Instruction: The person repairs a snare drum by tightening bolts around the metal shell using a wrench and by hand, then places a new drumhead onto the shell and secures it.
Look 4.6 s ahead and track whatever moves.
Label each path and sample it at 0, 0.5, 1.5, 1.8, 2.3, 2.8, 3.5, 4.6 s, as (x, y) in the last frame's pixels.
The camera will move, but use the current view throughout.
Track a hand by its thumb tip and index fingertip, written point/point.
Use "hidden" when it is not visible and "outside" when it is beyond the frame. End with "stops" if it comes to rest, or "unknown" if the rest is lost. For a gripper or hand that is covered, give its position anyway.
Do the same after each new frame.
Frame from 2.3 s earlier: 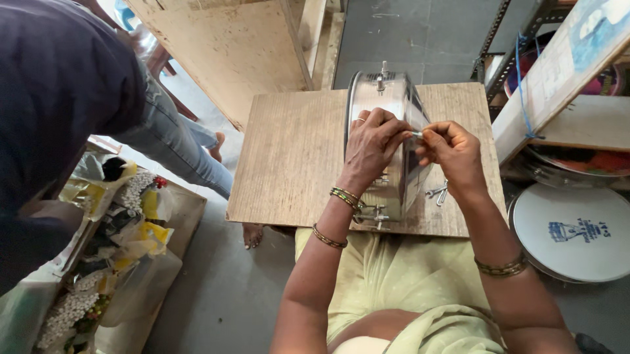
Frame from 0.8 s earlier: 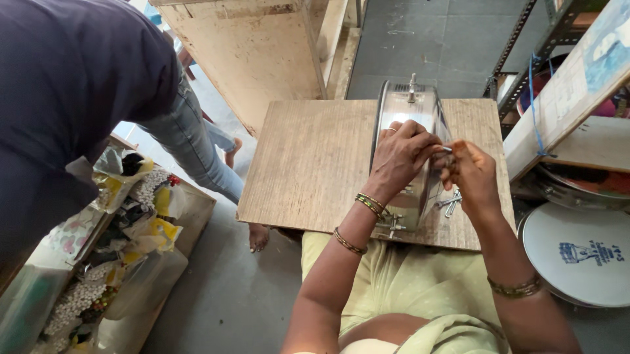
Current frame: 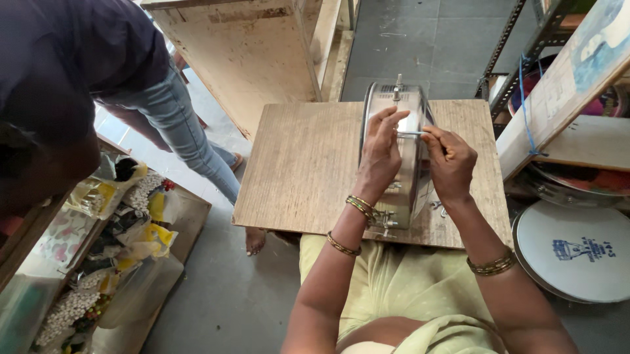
metal snare drum: (398, 159) (392, 161) (372, 168) (400, 165) (403, 164) (419, 166) (399, 162) (396, 160)
steel tension bolt: (411, 134) (387, 134) (399, 130) (402, 129) hidden hidden hidden hidden
left hand: (391, 136)/(404, 110) (377, 134)/(382, 110) (377, 120)/(352, 104) (383, 151)/(383, 143) (385, 136)/(371, 109) (399, 143)/(387, 124) (375, 147)/(369, 140) (373, 157)/(365, 142)
right hand: (423, 134)/(426, 126) (389, 140)/(392, 130) (386, 137)/(391, 136) (395, 135)/(399, 136) (390, 136)/(388, 129) (386, 135)/(384, 126) (365, 121)/(376, 129) (365, 124)/(370, 132)

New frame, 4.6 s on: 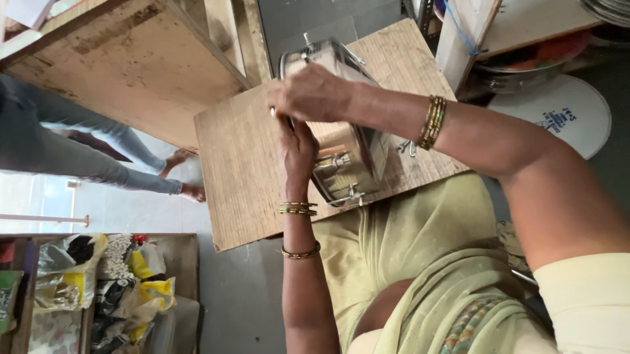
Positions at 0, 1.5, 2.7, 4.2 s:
metal snare drum: (333, 128) (336, 121) (320, 134) (320, 164)
steel tension bolt: hidden (445, 143) hidden (401, 156)
steel tension bolt: (333, 162) (333, 162) (320, 166) (319, 150)
open-ended steel wrench: hidden hidden (399, 146) (383, 100)
left hand: (310, 134)/(294, 122) (300, 122)/(279, 100) (327, 169)/(309, 170) (330, 153)/(309, 157)
right hand: (276, 111)/(286, 116) (414, 122)/(408, 112) (401, 134)/(399, 131) (390, 74)/(394, 75)

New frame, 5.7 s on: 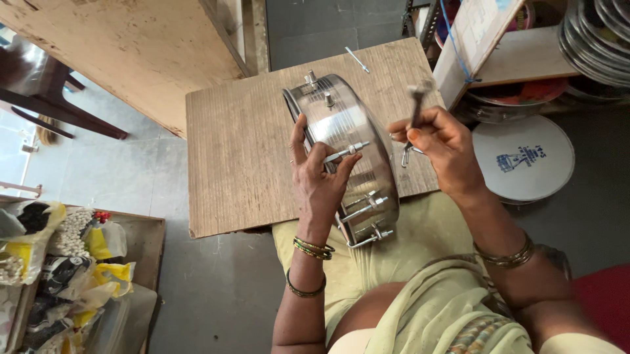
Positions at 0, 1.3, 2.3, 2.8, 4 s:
open-ended steel wrench: (413, 123) (365, 109) (385, 175) (350, 114) (354, 106)
left hand: (361, 156)/(334, 160) (357, 159)/(334, 160) (334, 147)/(331, 155) stops
right hand: (411, 133)/(407, 131) (356, 88)/(354, 80) (385, 194)/(391, 191) (334, 91)/(330, 91) (340, 81)/(337, 81)

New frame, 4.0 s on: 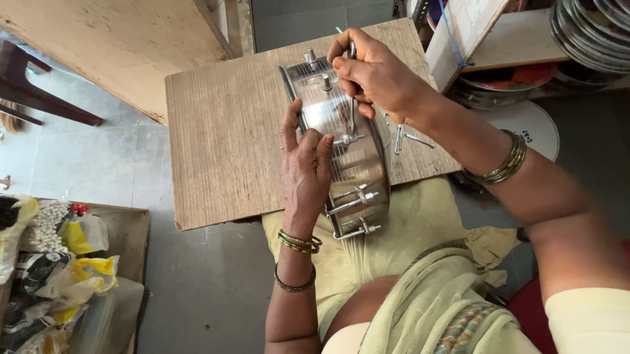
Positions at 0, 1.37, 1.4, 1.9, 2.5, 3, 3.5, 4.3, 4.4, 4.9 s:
open-ended steel wrench: (352, 90) (372, 98) (368, 97) (351, 96) (373, 159) (372, 101) (346, 103) (352, 96) (349, 95) (366, 154)
right hand: (337, 62)/(333, 62) (368, 76)/(363, 71) (361, 72)/(356, 68) (332, 71)/(328, 73) (358, 175)/(354, 168) (370, 78)/(365, 73) (329, 81)/(327, 83) (330, 64)/(329, 68) (326, 65)/(324, 68) (349, 163)/(345, 162)

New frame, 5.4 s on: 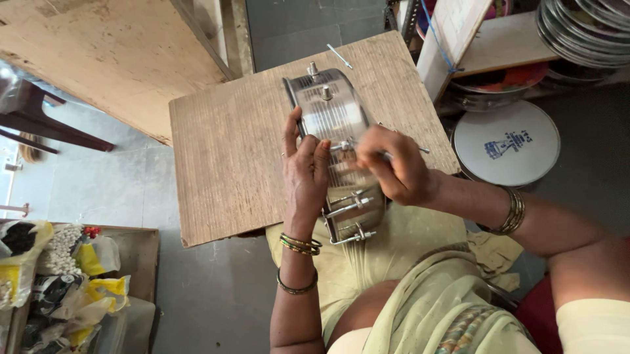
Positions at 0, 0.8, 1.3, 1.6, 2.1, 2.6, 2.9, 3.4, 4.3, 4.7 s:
metal snare drum: (337, 152) (336, 154) (336, 146) (336, 147) (339, 149) (344, 148) (346, 151) (342, 150) (337, 138) (341, 140)
steel tension bolt: (338, 147) (338, 148) (338, 142) (341, 144) (343, 146) (346, 137) (348, 136) (344, 139) stops
open-ended steel wrench: (372, 152) (346, 102) (362, 162) (366, 175) (354, 104) (363, 138) (404, 143) (357, 119) (373, 167) (382, 143)
left hand: (325, 139)/(322, 150) (325, 140)/(322, 152) (323, 135)/(321, 148) (327, 136)/(324, 148) (331, 137)/(327, 149) (330, 129)/(325, 146) stops
right hand: (366, 163)/(370, 154) (328, 72)/(325, 75) (361, 191)/(358, 188) (372, 185)/(367, 186) (340, 71)/(338, 71) (360, 158)/(355, 164) (402, 158)/(404, 150) (344, 84)/(348, 101) (367, 184)/(362, 188) (361, 142)/(356, 127)

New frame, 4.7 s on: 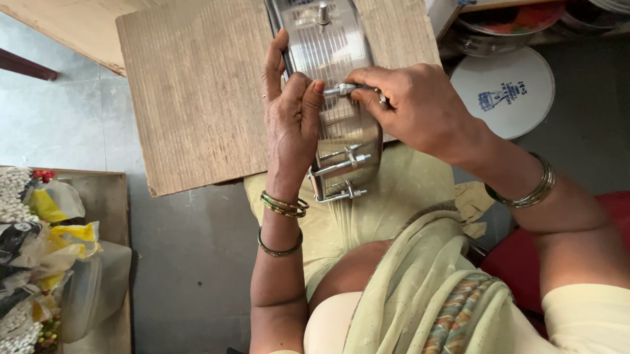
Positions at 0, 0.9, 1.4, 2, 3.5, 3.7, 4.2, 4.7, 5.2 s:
steel tension bolt: (336, 91) (334, 94) (330, 93) (322, 91) (325, 90) (333, 88) (339, 89) (339, 89) (350, 84)
open-ended steel wrench: (382, 99) hidden hidden hidden hidden hidden hidden (391, 100) (398, 102)
left hand: (318, 80)/(316, 101) (319, 82)/(316, 100) (314, 82)/(310, 90) (311, 90)/(308, 82) (328, 91)/(313, 85) (327, 91)/(320, 84) (307, 96)/(307, 88) (310, 102)/(298, 92) (313, 112)/(305, 86)
right hand: (357, 96)/(351, 78) (364, 130)/(352, 88) (348, 100)/(348, 79) (350, 102)/(352, 73) (353, 96)/(355, 77) (358, 93)/(361, 76) (359, 90)/(363, 72) (360, 90)/(367, 72) (377, 83)/(380, 70)

